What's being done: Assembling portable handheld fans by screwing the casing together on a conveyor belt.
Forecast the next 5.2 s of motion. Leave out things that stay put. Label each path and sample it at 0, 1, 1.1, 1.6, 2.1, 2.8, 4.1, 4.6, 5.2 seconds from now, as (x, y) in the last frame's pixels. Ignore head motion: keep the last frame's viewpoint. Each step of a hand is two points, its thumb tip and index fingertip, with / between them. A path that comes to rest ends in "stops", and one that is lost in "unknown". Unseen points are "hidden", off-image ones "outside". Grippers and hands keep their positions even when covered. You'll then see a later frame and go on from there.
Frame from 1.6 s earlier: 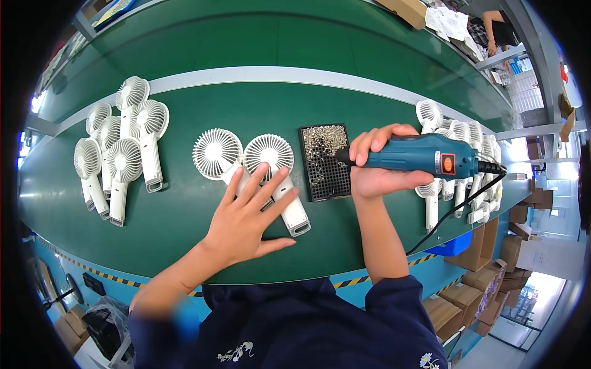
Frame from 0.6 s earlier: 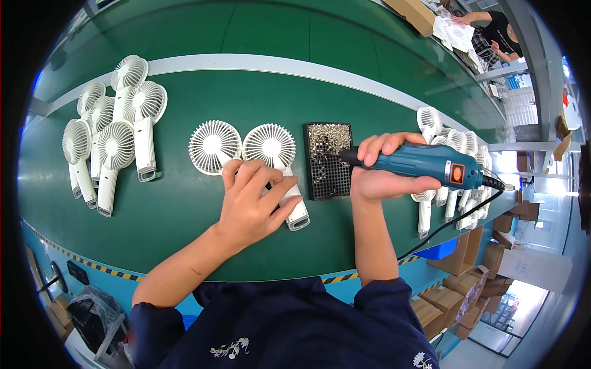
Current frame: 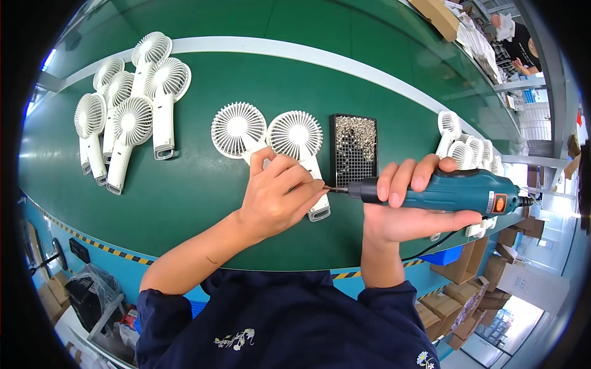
teal electric screwdriver: (439, 192) (441, 245) (441, 243) (426, 245) (449, 213) (449, 239) (415, 261) (411, 266) (442, 207)
left hand: (318, 192)/(319, 185) (313, 218)/(324, 191) (313, 217)/(325, 191) (313, 216)/(325, 192) (312, 216)/(324, 192) (328, 223)/(335, 201) (309, 222)/(324, 197) stops
right hand: (480, 232)/(453, 158) (460, 296)/(438, 220) (457, 295)/(434, 220) (438, 295)/(408, 217) (465, 260)/(454, 187) (485, 270)/(469, 213) (428, 315)/(403, 236) (429, 319)/(408, 244) (462, 252)/(445, 175)

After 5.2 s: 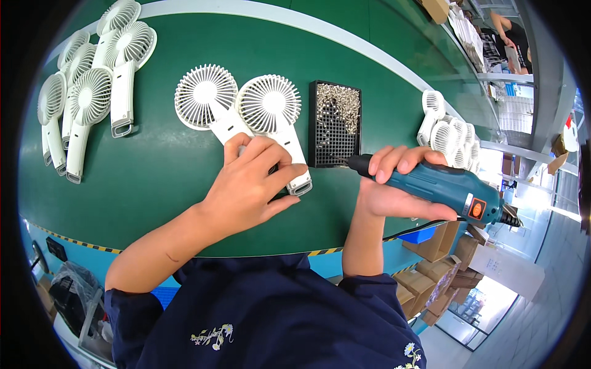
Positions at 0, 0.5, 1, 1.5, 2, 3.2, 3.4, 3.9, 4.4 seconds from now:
teal electric screwdriver: (432, 187) (432, 197) (416, 227) (399, 192) (416, 210) (430, 201) (426, 199) (431, 193) (392, 250)
left hand: (285, 199)/(300, 172) (297, 203)/(298, 189) (263, 184)/(276, 145) (251, 180)/(258, 143) (252, 180)/(260, 143) (286, 195)/(285, 181) (281, 195)/(279, 187) (280, 198)/(279, 192) (249, 180)/(256, 136)
right hand: (452, 234)/(438, 154) (472, 231)/(451, 164) (434, 290)/(417, 186) (430, 263)/(393, 142) (445, 273)/(422, 163) (480, 246)/(457, 163) (478, 238)/(442, 163) (479, 231)/(455, 155) (408, 321)/(371, 212)

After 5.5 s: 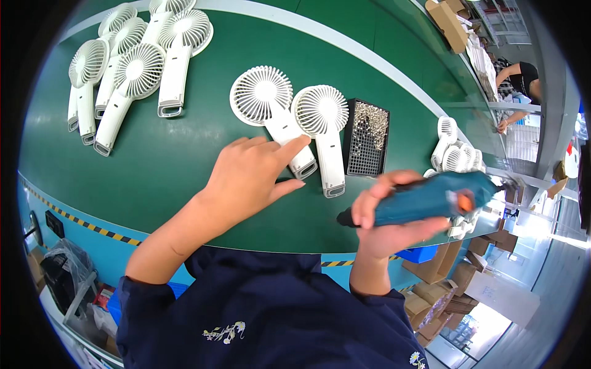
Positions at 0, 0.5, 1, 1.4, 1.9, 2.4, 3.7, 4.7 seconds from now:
teal electric screwdriver: (425, 200) (332, 180) (361, 203) (359, 219) (358, 218) (346, 214) (383, 230) (412, 248)
white handheld fan: (276, 116) (276, 116) (251, 159) (257, 172) (257, 183) (274, 167) (374, 158) (452, 218)
white handheld fan: (326, 135) (326, 135) (326, 135) (326, 135) (326, 135) (326, 135) (394, 177) (433, 231)
left hand: (290, 181)/(306, 141) (277, 198)/(275, 170) (268, 190)/(291, 169) (275, 204)/(291, 187) (276, 214)/(297, 194) (288, 197)/(308, 188) (371, 196)/(393, 197) (435, 214)/(440, 224)
right hand: (446, 231)/(398, 174) (302, 195)/(313, 180) (316, 210)/(329, 195) (308, 232)/(326, 214) (314, 233)/(322, 223) (317, 224)/(318, 218) (366, 227)/(366, 222) (415, 237)/(410, 236)

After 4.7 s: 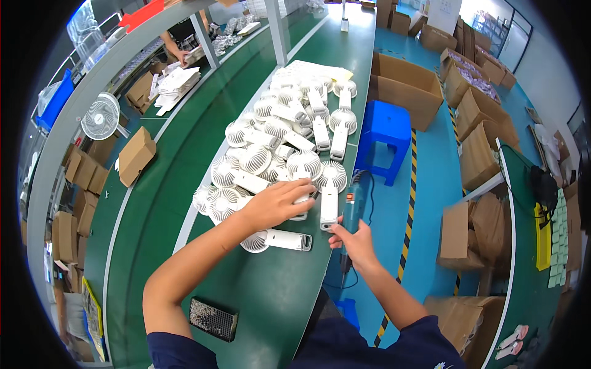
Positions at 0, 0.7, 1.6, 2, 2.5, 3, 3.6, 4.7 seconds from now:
teal electric screwdriver: (351, 220) (350, 207) (366, 162) (222, 326) (211, 347) (206, 322) (203, 277) (199, 339)
white handheld fan: (302, 177) (296, 192) hidden hidden hidden hidden hidden hidden
white handheld fan: outside outside outside outside outside outside (216, 348) (211, 348)
left hand: (297, 206)/(309, 199) (305, 248)/(301, 221) outside outside outside outside/(215, 362) (251, 354)/(227, 342) (248, 358)/(236, 357)
right hand: (334, 222)/(337, 221) (335, 210)/(339, 218) (348, 156)/(353, 154) (211, 323)/(210, 316) (213, 357)/(213, 352) (219, 349)/(164, 280) (214, 269)/(180, 270) (193, 337)/(173, 335)

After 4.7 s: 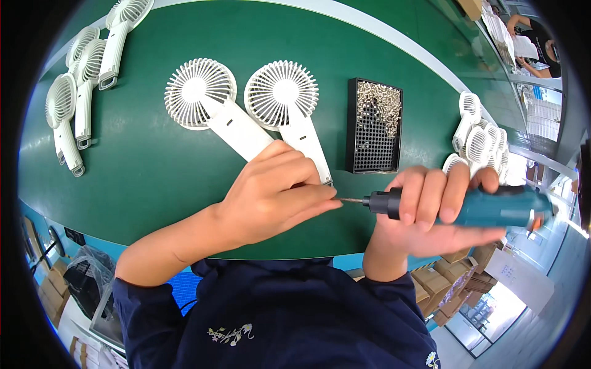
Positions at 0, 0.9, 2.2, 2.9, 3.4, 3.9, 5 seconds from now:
teal electric screwdriver: (466, 208) (452, 249) (462, 205) (450, 187) (447, 276) (434, 265) (480, 213)
left hand: (325, 208)/(328, 194) (321, 193)/(330, 177) (335, 198)/(333, 184) (323, 199)/(317, 188) (316, 202)/(324, 185) (316, 196)/(325, 182) (307, 194)/(327, 154)
right hand: (504, 239)/(497, 179) (461, 305)/(460, 207) (495, 234)/(491, 174) (471, 205)/(460, 161) (458, 321)/(455, 245) (442, 317)/(431, 227) (487, 265)/(500, 178)

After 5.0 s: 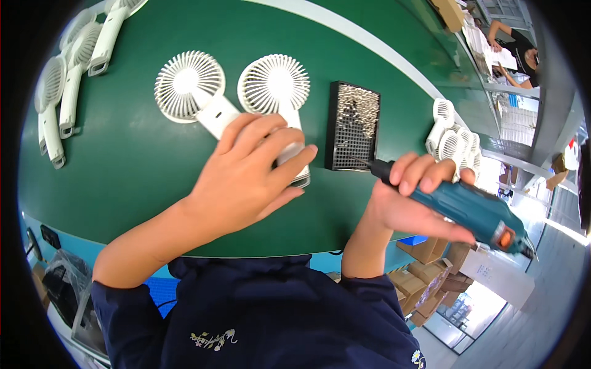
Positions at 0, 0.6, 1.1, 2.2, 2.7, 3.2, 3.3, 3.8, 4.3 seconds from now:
teal electric screwdriver: (457, 205) (446, 192) (447, 204) (416, 190) (460, 214) (446, 181) (446, 180) (461, 214) (429, 244)
white handheld fan: (209, 104) (209, 104) (209, 104) (212, 109) (216, 107) stops
left hand: (287, 191)/(309, 151) (293, 189)/(311, 142) (307, 196)/(308, 183) (270, 163)/(275, 142) (270, 160)/(274, 148) (273, 152)/(278, 145) (273, 151)/(277, 145) (296, 190)/(307, 166) (276, 179)/(274, 170)
right hand: (466, 253)/(475, 171) (460, 241)/(464, 157) (479, 237)/(478, 170) (431, 259)/(383, 125) (473, 267)/(484, 165) (455, 234)/(444, 141) (455, 232)/(440, 141) (491, 259)/(488, 179) (450, 296)/(429, 191)

